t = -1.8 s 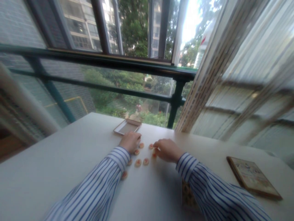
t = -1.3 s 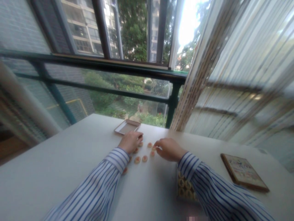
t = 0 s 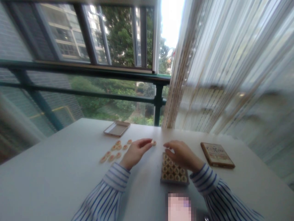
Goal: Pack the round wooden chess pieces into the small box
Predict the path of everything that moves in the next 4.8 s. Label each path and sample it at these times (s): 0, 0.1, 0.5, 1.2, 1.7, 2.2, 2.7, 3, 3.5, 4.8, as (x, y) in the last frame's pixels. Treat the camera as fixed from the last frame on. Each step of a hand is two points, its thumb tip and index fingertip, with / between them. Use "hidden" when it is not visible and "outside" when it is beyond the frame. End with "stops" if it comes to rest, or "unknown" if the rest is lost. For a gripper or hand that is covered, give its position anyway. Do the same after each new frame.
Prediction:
round wooden chess piece with dark character: (154, 143) (154, 143) (159, 148) (163, 154) (165, 156) stops
left hand: (153, 144)/(154, 141) (154, 145)/(155, 141) (158, 147)/(159, 144) (162, 152)/(164, 151) (162, 155)/(167, 155) (162, 155)/(166, 161) (164, 157)/(167, 160) (163, 156)/(166, 157) (162, 156)/(163, 162) (165, 159)/(168, 159)
right hand: (167, 150)/(163, 147) (168, 151)/(165, 148) (171, 153)/(168, 149) (173, 155)/(169, 151) (169, 160)/(165, 154) (166, 162)/(165, 158) (166, 161)/(169, 156) (165, 162)/(169, 158) (165, 163)/(167, 158) (167, 158)/(169, 160)

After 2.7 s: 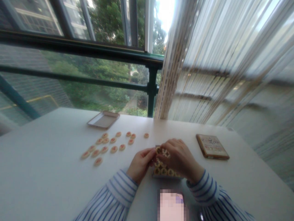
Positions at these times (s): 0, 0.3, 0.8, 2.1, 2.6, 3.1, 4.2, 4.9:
round wooden chess piece with dark character: (159, 150) (158, 151) (157, 151) (159, 150) (160, 151) (159, 151) (176, 146) (176, 149)
left hand: (156, 151)/(160, 154) (155, 150)/(159, 151) (154, 151)/(155, 157) (157, 153)/(161, 154) (157, 154)/(160, 153) (156, 153)/(158, 152) (153, 153)/(154, 147) (155, 155)/(156, 150)
right hand: (159, 157)/(161, 150) (157, 158)/(162, 152) (157, 158)/(160, 153) (160, 153)/(162, 155) (163, 151)/(163, 155) (161, 158)/(158, 150) (177, 150)/(176, 149) (177, 151)/(177, 150)

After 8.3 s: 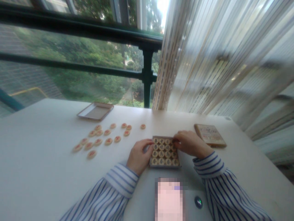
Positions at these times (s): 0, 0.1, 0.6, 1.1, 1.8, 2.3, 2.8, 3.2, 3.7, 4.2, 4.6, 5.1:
left hand: (153, 146)/(154, 143) (153, 146)/(154, 143) (153, 146)/(154, 143) (153, 147)/(155, 143) (152, 146)/(153, 142) (153, 147)/(153, 142) (152, 146)/(153, 141) (152, 146)/(153, 141) (151, 145)/(152, 141) (145, 141)/(145, 136) (141, 133)/(143, 128) (144, 129)/(144, 127)
right hand: (177, 143)/(176, 142) (177, 142)/(176, 142) (177, 142)/(178, 143) (176, 142)/(175, 143) (178, 140)/(176, 137) (177, 140)/(177, 143) (177, 140)/(177, 142) (176, 140)/(177, 142) (176, 137)/(174, 134) (171, 136)/(171, 138) (160, 133)/(159, 134) (152, 130)/(151, 129)

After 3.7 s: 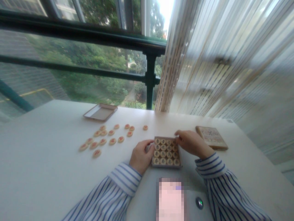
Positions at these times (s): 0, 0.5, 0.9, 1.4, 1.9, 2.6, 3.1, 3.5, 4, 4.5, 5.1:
round wooden chess piece with red character: (145, 128) (145, 128) (145, 128) (145, 128) (146, 127) (154, 133) (164, 141) (170, 144) (173, 150) stops
left hand: (153, 146)/(154, 142) (147, 142)/(147, 136) (143, 134)/(145, 129) (146, 130)/(147, 128) (148, 128)/(148, 126) (156, 135)/(155, 128) (165, 143)/(164, 136) (171, 149)/(171, 141) (174, 156)/(174, 150) (175, 158)/(175, 152) (171, 156)/(173, 151)
right hand: (178, 138)/(176, 136) (173, 137)/(173, 139) (162, 134)/(161, 135) (154, 131)/(154, 130) (157, 130)/(155, 128) (167, 136)/(165, 132) (175, 142)/(172, 139) (179, 148)/(174, 145) (178, 153)/(175, 149) (178, 155)/(174, 152) (179, 155)/(175, 152)

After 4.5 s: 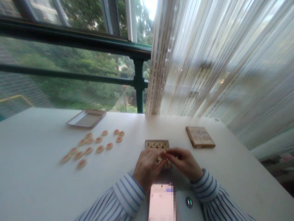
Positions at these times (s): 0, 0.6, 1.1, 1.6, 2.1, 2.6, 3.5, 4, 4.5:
round wooden chess piece with red character: (164, 155) (164, 155) (164, 155) (165, 154) (165, 156) (168, 157) (168, 160) stops
left hand: (165, 161)/(165, 154) (161, 159)/(163, 154) (161, 158)/(163, 155) (161, 158)/(162, 154) (161, 158)/(163, 156) (152, 151)/(152, 149) (148, 148)/(146, 145) stops
right hand: (168, 157)/(165, 154) (169, 157)/(166, 155) (169, 158)/(165, 155) (167, 162)/(164, 153) (167, 163)/(164, 155) (170, 162)/(167, 155) (170, 166)/(167, 160) (170, 167)/(167, 161) (171, 168)/(167, 162)

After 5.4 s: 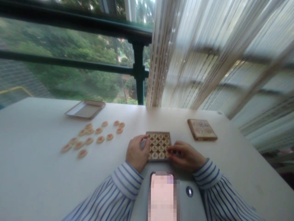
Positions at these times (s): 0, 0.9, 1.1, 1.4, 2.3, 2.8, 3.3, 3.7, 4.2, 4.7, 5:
left hand: (149, 140)/(148, 138) (149, 141)/(148, 138) (149, 140)/(148, 138) (149, 140)/(148, 138) (146, 142)/(147, 136) (146, 142)/(146, 136) (147, 142)/(147, 135) (145, 142)/(145, 137) (131, 145)/(131, 140) (113, 140)/(113, 133) (110, 140)/(111, 133)
right hand: (171, 157)/(167, 153) (171, 157)/(167, 152) (171, 157)/(167, 153) (171, 158)/(167, 154) (174, 148)/(169, 139) (174, 148)/(168, 139) (176, 146)/(171, 138) (176, 144)/(172, 139) (166, 144)/(163, 142) (140, 142)/(138, 142) (128, 141)/(127, 141)

